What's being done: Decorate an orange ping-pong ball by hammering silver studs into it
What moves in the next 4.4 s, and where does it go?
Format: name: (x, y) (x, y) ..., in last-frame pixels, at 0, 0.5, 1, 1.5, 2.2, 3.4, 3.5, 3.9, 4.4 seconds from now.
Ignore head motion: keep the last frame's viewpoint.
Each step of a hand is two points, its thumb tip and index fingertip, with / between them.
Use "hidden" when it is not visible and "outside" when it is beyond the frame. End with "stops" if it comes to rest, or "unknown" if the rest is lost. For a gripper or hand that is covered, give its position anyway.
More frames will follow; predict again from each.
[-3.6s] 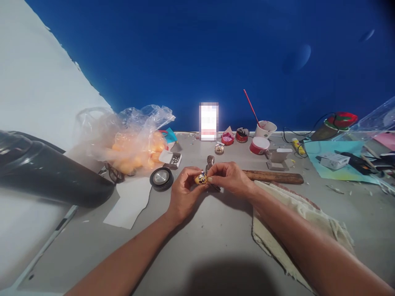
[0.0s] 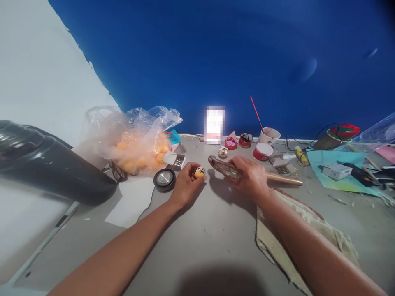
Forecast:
claw hammer with wooden handle: (252, 175) (250, 179) (250, 176) (251, 175) (250, 176) (253, 176) (259, 179) (254, 176) (278, 171)
left hand: (206, 177)/(201, 169) (208, 179)/(204, 171) (209, 178)/(204, 171) (209, 180)/(205, 173) (211, 179)/(205, 171) (211, 182)/(204, 172) (211, 183)/(205, 173) (211, 184)/(206, 174) (206, 174)/(202, 166)
right hand: (224, 173)/(229, 167) (216, 177)/(220, 172) (219, 169)/(224, 168) (218, 170)/(222, 166) (219, 170)/(222, 166) (219, 171)/(223, 167) (219, 173)/(223, 169) (219, 169)/(224, 164) (235, 173)/(233, 172)

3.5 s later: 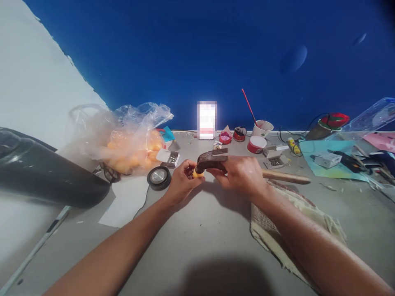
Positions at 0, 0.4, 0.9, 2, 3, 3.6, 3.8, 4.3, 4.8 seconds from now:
orange ping-pong ball with silver studs: (197, 173) (198, 173) (192, 166) hidden hidden hidden hidden hidden hidden
claw hammer with wooden handle: (250, 171) (245, 168) (269, 163) (255, 176) stops
small white box of silver studs: (172, 158) (172, 158) (172, 158) hidden (190, 161) (190, 160) (187, 156) (181, 156) (181, 153)
small cardboard box of dark pins: (275, 160) (275, 160) (275, 160) (275, 160) (274, 160) (255, 149) (226, 145) (196, 147) (196, 147)
left hand: (205, 177)/(199, 168) (205, 179)/(200, 170) (199, 169)/(195, 161) (173, 158)/(171, 163) (186, 164)/(183, 167) (185, 163)/(180, 168) (181, 160)/(177, 167) (173, 154)/(172, 160) (176, 157)/(176, 163)
right hand: (213, 167)/(216, 163) (212, 163)/(218, 159) (229, 167)/(227, 166) (219, 174)/(224, 170) (277, 152)/(267, 146) (253, 140)/(249, 141) (224, 135)/(219, 136) (195, 134)/(191, 133) (210, 164)/(212, 166)

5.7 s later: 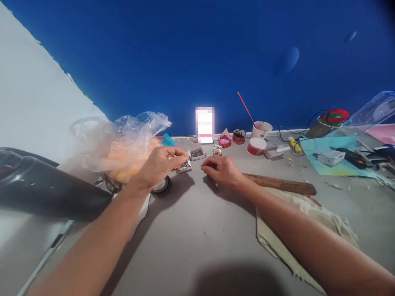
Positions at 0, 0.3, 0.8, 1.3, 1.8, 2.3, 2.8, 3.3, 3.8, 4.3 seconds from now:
orange ping-pong ball with silver studs: hidden (192, 178) (196, 185) (199, 172) stops
left hand: (189, 159)/(187, 162) (201, 166)/(197, 172) (202, 170)/(202, 182) (208, 177)/(203, 167) (207, 176)/(202, 166) (208, 176)/(201, 167) stops
right hand: (203, 167)/(202, 170) (197, 169)/(196, 168) (205, 175)/(207, 178) (208, 169)/(211, 172) (206, 170)/(209, 174) stops

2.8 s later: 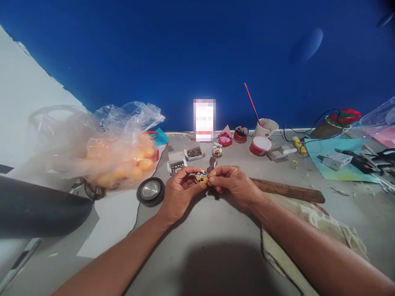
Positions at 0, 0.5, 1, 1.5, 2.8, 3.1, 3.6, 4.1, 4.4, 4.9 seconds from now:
claw hammer with wooden handle: (262, 186) (262, 186) (262, 186) (262, 186) (262, 186) (260, 185) (265, 176) (252, 176) (254, 177) (255, 174)
left hand: (209, 184)/(200, 172) (209, 185)/(201, 173) (208, 185)/(200, 175) (207, 183)/(200, 174) (206, 184)/(207, 173) (202, 179)/(200, 166) (205, 183)/(199, 169) (206, 182)/(203, 174) (205, 183)/(203, 181) (205, 183)/(199, 187)
right hand: (207, 180)/(210, 181) (206, 182)/(209, 182) (206, 182)/(210, 183) (207, 179)/(210, 182) (204, 179)/(209, 183) (224, 180)/(225, 174) (226, 167)/(230, 168) (218, 174)/(222, 169) (218, 174)/(224, 170) (220, 171)/(226, 166)

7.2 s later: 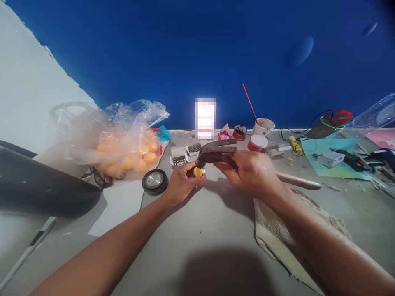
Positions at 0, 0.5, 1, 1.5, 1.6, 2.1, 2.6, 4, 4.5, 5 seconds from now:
orange ping-pong ball with silver studs: (199, 171) (199, 172) (196, 169) (200, 171) (201, 171) (204, 174) (204, 175) (201, 180) (200, 184) (203, 190)
claw hammer with wooden handle: (256, 169) (260, 171) (264, 165) (257, 178) (257, 172) stops
left hand: (208, 178)/(204, 174) (206, 179)/(205, 168) (205, 175)/(203, 165) (205, 171)/(208, 165) (207, 173)/(207, 163) (208, 174)/(209, 167) (209, 177)/(211, 168) (206, 186)/(204, 176) (209, 186)/(207, 190) (211, 192)/(211, 194)
right hand: (216, 163)/(225, 163) (218, 163)/(226, 164) (228, 173)/(230, 168) (226, 182)/(228, 174) (221, 178)/(224, 173) (206, 176)/(209, 172) (206, 177)/(209, 174) (227, 177)/(226, 171) (223, 167)/(224, 167) (183, 158)/(182, 160)

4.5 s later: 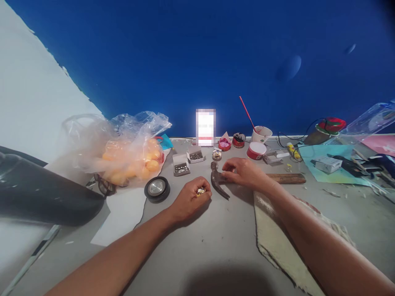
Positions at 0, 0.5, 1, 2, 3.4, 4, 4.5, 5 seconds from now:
orange ping-pong ball with silver studs: (201, 191) (204, 196) (204, 197) (196, 180) (206, 179) stops
left hand: (210, 192)/(208, 196) (212, 198)/(212, 200) (208, 201)/(207, 203) (203, 187)/(203, 173) (210, 183)/(207, 173) (211, 185)/(209, 174) (211, 186)/(206, 177) (207, 187)/(207, 180)
right hand: (224, 173)/(224, 173) (185, 165)/(183, 166) (177, 170)/(176, 166) (202, 163)/(203, 165) (211, 180)/(212, 180) stops

